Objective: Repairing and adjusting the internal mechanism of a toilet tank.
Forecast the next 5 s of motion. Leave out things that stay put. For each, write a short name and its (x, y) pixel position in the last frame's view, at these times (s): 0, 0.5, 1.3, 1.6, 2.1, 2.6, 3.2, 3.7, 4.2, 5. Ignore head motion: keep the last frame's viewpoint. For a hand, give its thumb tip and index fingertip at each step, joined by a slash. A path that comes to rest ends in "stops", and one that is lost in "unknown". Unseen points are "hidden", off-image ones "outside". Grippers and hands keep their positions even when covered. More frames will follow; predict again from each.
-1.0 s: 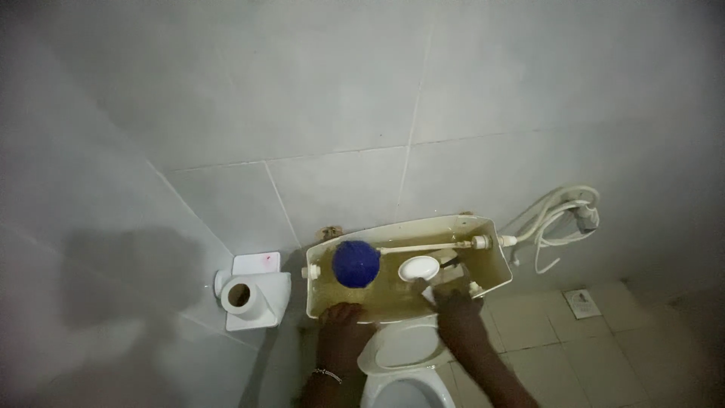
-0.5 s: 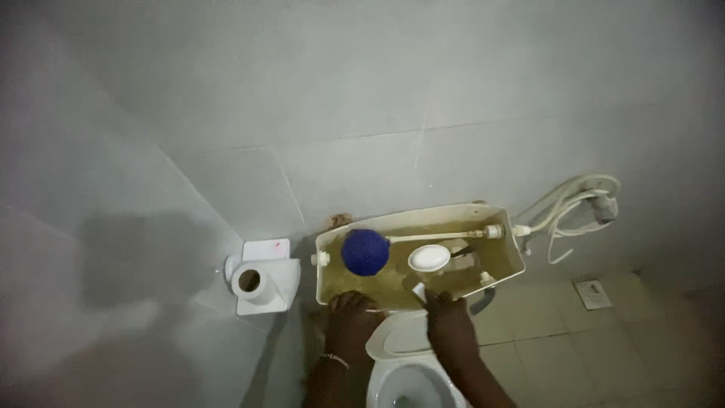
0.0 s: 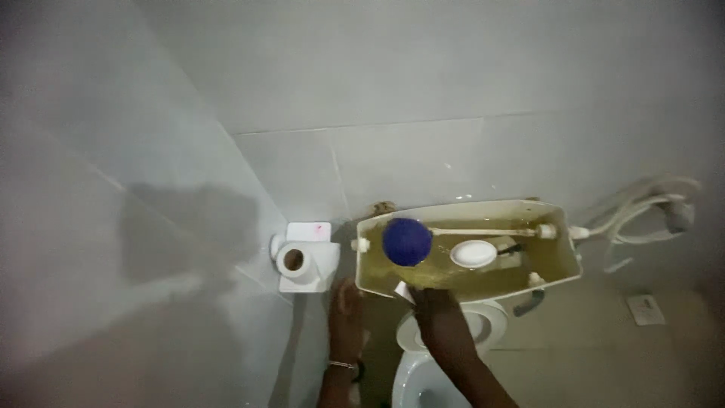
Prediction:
small scrub brush with white handle: (404, 291) (374, 289) (481, 294) (543, 295) (599, 277) (597, 238) (584, 255) (591, 221) (592, 241) (594, 318)
left hand: (361, 295)/(352, 282) (372, 318)/(357, 287) (418, 296)/(413, 286) (504, 302)/(501, 290) (570, 290)/(564, 270) (588, 269)/(575, 254) (589, 264)/(572, 257) (587, 263)/(574, 248) (587, 266)/(570, 252) (586, 269)/(570, 254)
right hand: (422, 312)/(418, 298) (388, 310)/(366, 287) (493, 323)/(474, 294) (549, 325)/(545, 288) (603, 300)/(595, 271) (600, 267)/(594, 237) (581, 274)/(581, 244) (593, 253)/(598, 226) (591, 260)/(593, 234) (599, 341)/(597, 318)

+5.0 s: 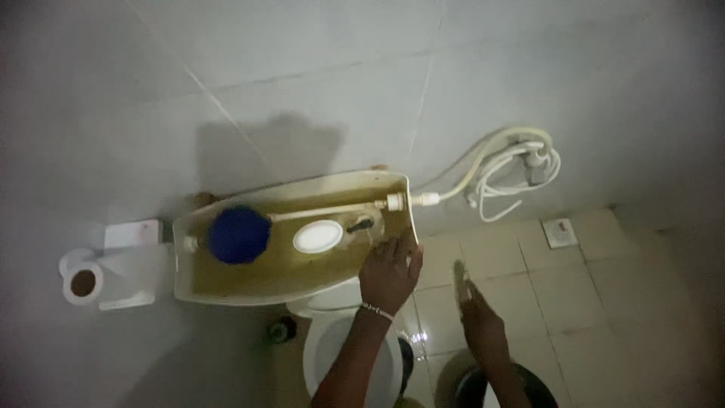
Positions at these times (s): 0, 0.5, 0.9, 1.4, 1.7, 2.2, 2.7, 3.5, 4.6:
small scrub brush with white handle: (462, 284) (351, 273) (345, 245) (431, 210) (434, 204) (430, 209) (430, 214) (447, 198) (454, 207)
left hand: (419, 251)/(408, 235) (343, 286)/(335, 271) (318, 277)/(308, 260) (417, 221)/(409, 193) (413, 216)/(407, 193) (411, 213)/(406, 191) (409, 214)/(405, 191) (410, 211)/(407, 188) (415, 212)/(408, 186)
right hand: (465, 308)/(466, 285) (370, 287)/(369, 274) (369, 261)/(374, 256) (429, 243)/(434, 209) (429, 236)/(441, 204) (429, 237)/(437, 202) (429, 239)/(435, 203) (435, 228)/(446, 197) (440, 226)/(445, 192)

